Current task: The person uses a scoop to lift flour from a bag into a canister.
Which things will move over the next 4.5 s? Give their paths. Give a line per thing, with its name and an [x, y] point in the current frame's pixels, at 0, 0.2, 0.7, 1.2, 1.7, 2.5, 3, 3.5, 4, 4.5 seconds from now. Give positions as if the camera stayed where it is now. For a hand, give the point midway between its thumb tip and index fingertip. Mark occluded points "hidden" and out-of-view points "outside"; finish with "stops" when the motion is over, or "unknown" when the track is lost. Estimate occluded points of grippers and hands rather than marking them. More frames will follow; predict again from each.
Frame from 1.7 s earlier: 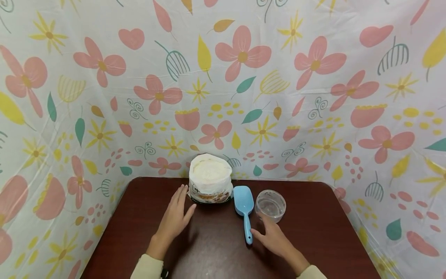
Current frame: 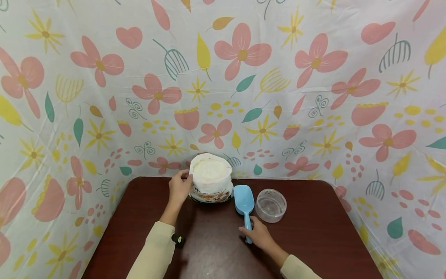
light blue plastic scoop: [245, 205] [245, 205] [245, 204] [246, 205] [246, 205] [249, 207] [251, 203] [251, 197] [253, 188] [254, 177]
right hand: [251, 223] [251, 223] [253, 225] [258, 223] [259, 224] [266, 226] [272, 220] [276, 208] [277, 197] [279, 185]

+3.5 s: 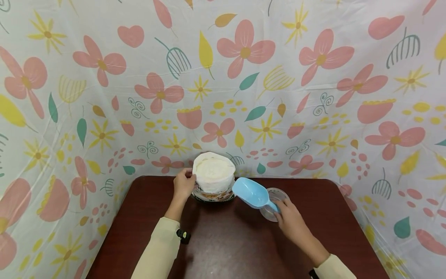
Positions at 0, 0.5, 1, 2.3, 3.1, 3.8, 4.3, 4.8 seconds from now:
light blue plastic scoop: [255, 196] [256, 187] [257, 176] [248, 162] [243, 161] [241, 160] [241, 160] [238, 162]
right hand: [280, 208] [281, 197] [283, 184] [273, 160] [265, 153] [262, 150] [260, 152] [256, 152]

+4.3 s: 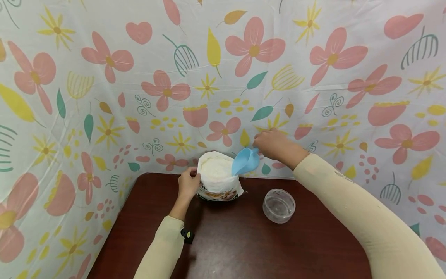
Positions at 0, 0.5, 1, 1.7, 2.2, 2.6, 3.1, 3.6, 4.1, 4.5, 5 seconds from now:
light blue plastic scoop: [247, 160] [244, 162] [239, 163] [234, 164] [232, 165] [233, 165] [236, 164] [238, 163] stops
right hand: [267, 152] [262, 153] [255, 152] [248, 156] [246, 156] [249, 155] [255, 157] [259, 157] [261, 160] [262, 162] [265, 166]

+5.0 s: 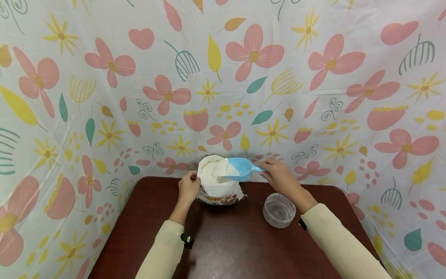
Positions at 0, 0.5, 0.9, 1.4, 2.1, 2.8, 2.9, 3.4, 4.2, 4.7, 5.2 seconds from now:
light blue plastic scoop: [240, 169] [242, 169] [249, 171] [260, 175] [281, 182] [299, 192] [299, 193] [299, 201] [294, 202] [292, 203] [289, 202]
right hand: [265, 170] [268, 169] [274, 173] [287, 179] [309, 188] [327, 197] [328, 198] [326, 202] [316, 198] [312, 197] [309, 195]

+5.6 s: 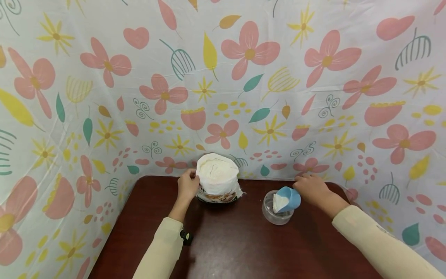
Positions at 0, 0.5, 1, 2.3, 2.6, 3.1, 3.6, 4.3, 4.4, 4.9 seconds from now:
light blue plastic scoop: [288, 199] [288, 199] [288, 198] [293, 198] [294, 201] [295, 202] [294, 202] [287, 190] [285, 187] [273, 173]
right hand: [307, 191] [306, 189] [305, 187] [316, 194] [319, 200] [321, 206] [321, 210] [314, 198] [312, 195] [302, 178]

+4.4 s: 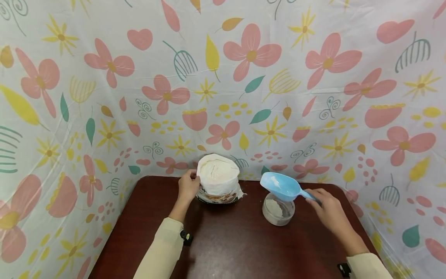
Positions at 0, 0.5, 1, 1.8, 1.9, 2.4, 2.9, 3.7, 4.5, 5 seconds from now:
light blue plastic scoop: [285, 188] [274, 174] [264, 162] [250, 161] [249, 161] [244, 163] [240, 163] [235, 165] [229, 168] [226, 169]
right hand: [313, 196] [303, 179] [291, 166] [275, 156] [274, 156] [265, 155] [257, 153] [251, 156] [245, 160] [240, 162]

